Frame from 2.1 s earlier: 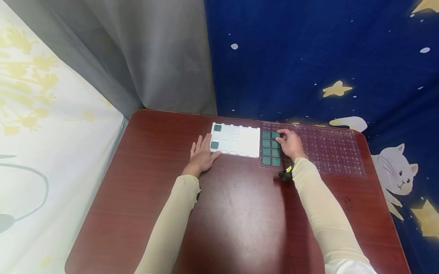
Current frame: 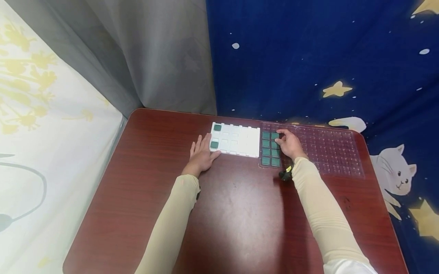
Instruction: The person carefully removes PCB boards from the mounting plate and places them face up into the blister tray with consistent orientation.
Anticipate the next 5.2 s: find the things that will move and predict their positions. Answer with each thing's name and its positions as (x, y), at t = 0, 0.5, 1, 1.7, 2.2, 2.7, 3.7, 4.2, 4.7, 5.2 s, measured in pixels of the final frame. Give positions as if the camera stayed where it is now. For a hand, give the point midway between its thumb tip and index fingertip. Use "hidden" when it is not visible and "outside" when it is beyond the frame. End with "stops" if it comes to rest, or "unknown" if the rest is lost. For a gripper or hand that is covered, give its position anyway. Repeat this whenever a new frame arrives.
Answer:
right hand: (274, 135) (273, 135) (273, 134) (254, 127) (233, 127) (220, 127) (215, 128) stops

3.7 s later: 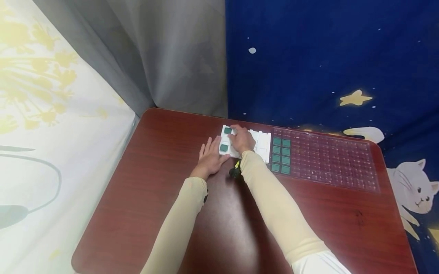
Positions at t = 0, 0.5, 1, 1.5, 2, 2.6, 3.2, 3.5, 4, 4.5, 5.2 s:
small green square PCB: (228, 130) (228, 131) (228, 131) (228, 132) (231, 136) (241, 132) (271, 131) (277, 132) stops
right hand: (226, 130) (226, 130) (226, 130) (226, 131) (229, 134) (240, 131) (269, 130) (276, 131) stops

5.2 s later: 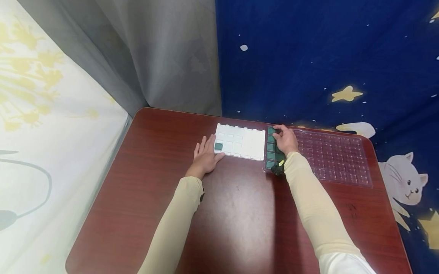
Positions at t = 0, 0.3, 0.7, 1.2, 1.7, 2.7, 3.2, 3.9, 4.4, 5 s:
small green square PCB: (218, 146) (218, 146) (218, 146) (218, 146) (218, 146) (218, 146) (218, 146) (219, 146) (219, 146) (228, 142)
right hand: (271, 130) (271, 130) (271, 128) (251, 128) (223, 141) (216, 146) (215, 146) (215, 146) (216, 146) (226, 142)

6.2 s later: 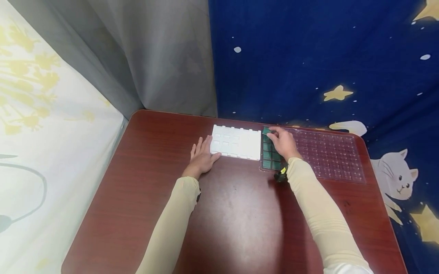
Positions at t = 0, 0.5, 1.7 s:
small green square PCB: (266, 132) (276, 131) (275, 131)
right hand: (265, 131) (275, 130) (275, 129)

